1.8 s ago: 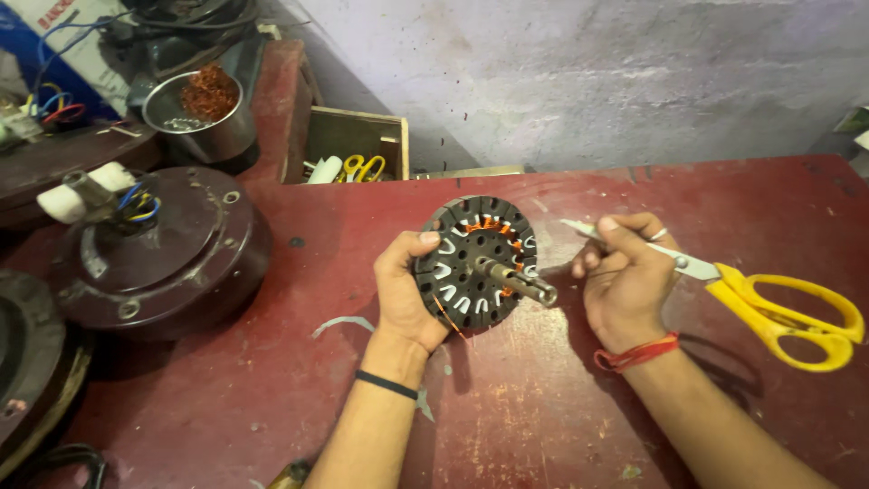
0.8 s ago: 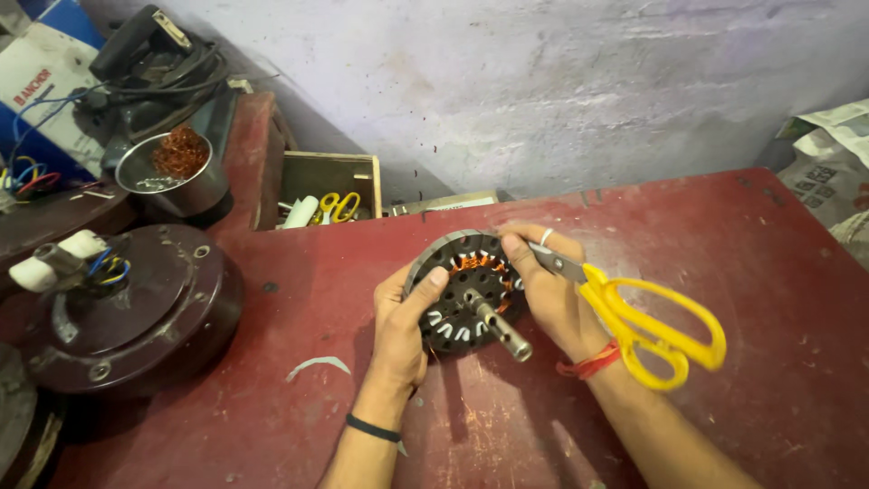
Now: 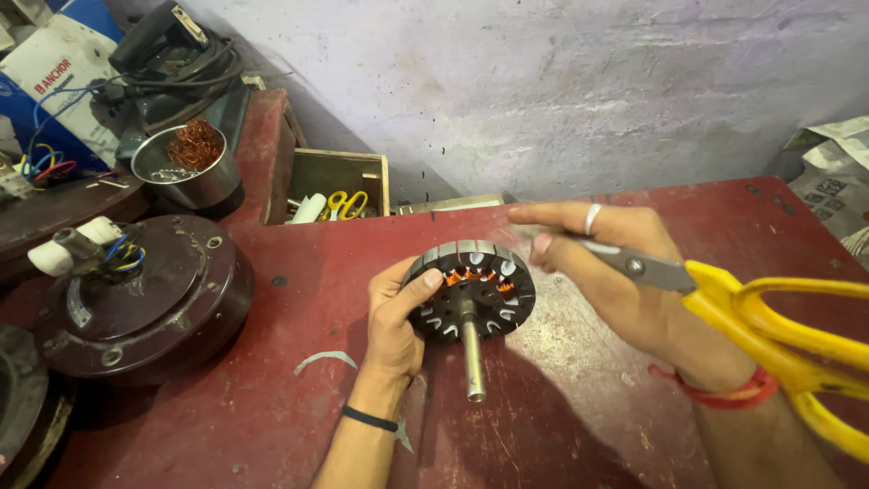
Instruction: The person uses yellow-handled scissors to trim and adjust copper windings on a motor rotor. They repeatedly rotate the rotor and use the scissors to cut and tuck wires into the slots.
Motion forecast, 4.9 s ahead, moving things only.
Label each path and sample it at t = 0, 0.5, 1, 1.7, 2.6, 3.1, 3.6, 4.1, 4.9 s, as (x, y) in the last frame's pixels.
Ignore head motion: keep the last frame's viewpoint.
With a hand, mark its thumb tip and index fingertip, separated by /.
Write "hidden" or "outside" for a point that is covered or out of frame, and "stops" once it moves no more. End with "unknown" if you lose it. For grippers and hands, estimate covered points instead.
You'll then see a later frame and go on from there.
large yellow-handled scissors: (703, 288) (641, 317) (638, 325) (592, 393) (597, 394) (594, 404) (597, 398) (609, 386) (629, 351)
left hand: (439, 276)/(454, 262) (440, 276)/(433, 264) (450, 290)/(465, 251) (446, 291)/(462, 259) (445, 295)/(463, 263) (444, 296)/(465, 263) (443, 296)/(464, 262) (428, 290)/(449, 259) (428, 291)/(449, 261)
right hand: (546, 245)/(521, 216) (498, 286)/(495, 267) (493, 288)/(492, 270) (490, 303)/(496, 290) (485, 298)/(488, 292) (483, 306)/(483, 298) (493, 302)/(495, 291) (496, 294)/(494, 285) (496, 293)/(492, 284)

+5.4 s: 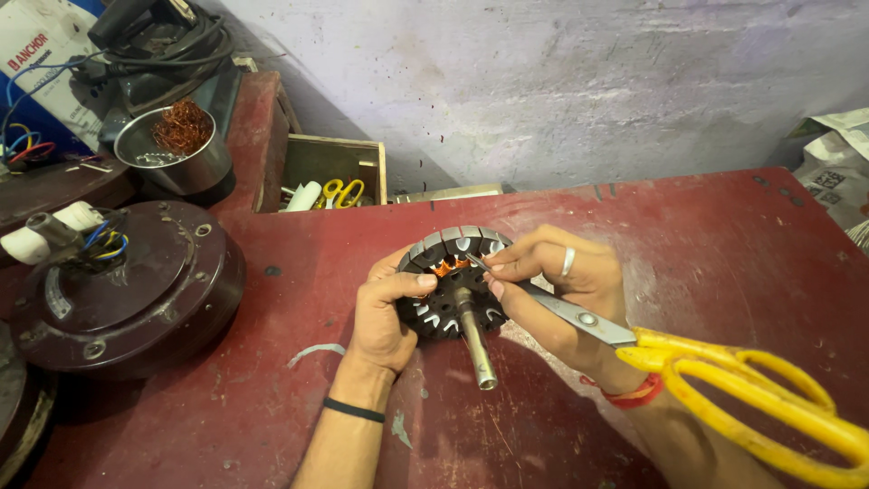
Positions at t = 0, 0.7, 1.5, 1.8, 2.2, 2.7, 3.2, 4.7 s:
black motor rotor with copper windings: (455, 284) (457, 283) (456, 285) (455, 286) (456, 287) (454, 280) (457, 281) (474, 292)
large yellow-handled scissors: (646, 349) (641, 357) (613, 395) (618, 390) (609, 375) (595, 361) (636, 343) (671, 249)
left hand: (428, 282)/(452, 249) (427, 283)/(451, 251) (423, 282)/(449, 250) (422, 284)/(448, 250) (425, 285)/(449, 252) (427, 277)/(449, 244) (430, 276)/(448, 244) (454, 300)/(467, 270)
right hand: (503, 286)/(500, 278) (502, 287)/(497, 280) (495, 296)/(497, 287) (499, 289)/(499, 281) (492, 282)/(493, 276) (488, 279)/(485, 267) (498, 281)/(496, 272) (647, 226)/(599, 240)

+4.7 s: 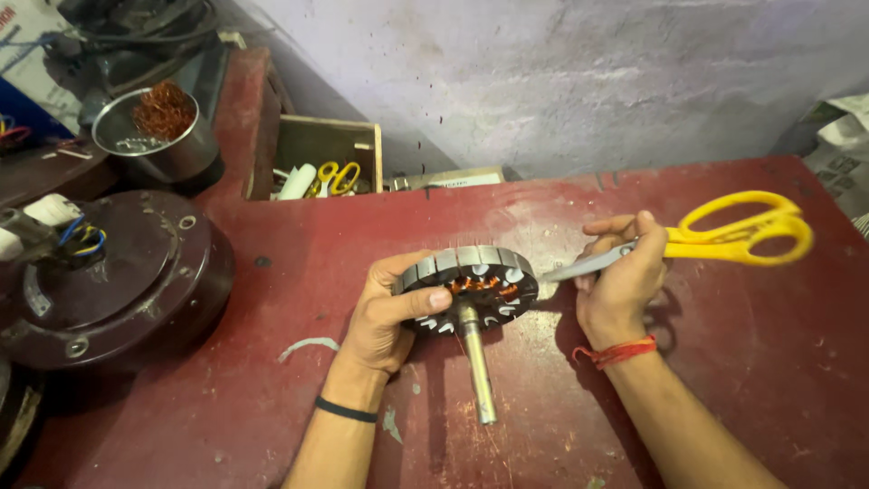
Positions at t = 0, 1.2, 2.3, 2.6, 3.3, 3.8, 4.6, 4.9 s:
black motor rotor with copper windings: (466, 289) (440, 362) (458, 350) (484, 338) (469, 316) stops
large yellow-handled scissors: (676, 243) (661, 245) (621, 233) (620, 240) (663, 164) (602, 130) (568, 125) (553, 112)
left hand: (445, 299)/(459, 265) (386, 349)/(420, 305) (447, 341)/(445, 300) (484, 325)/(474, 271) (474, 296)/(468, 243) (479, 292)/(478, 240) (478, 299)/(481, 246) (477, 298)/(472, 245)
right hand: (651, 218)/(600, 232) (590, 240)/(577, 238) (538, 266)/(548, 263) (550, 256)/(539, 270) (565, 222)/(563, 217) (531, 192)/(527, 192) (517, 196)/(515, 187) (511, 180)/(511, 178)

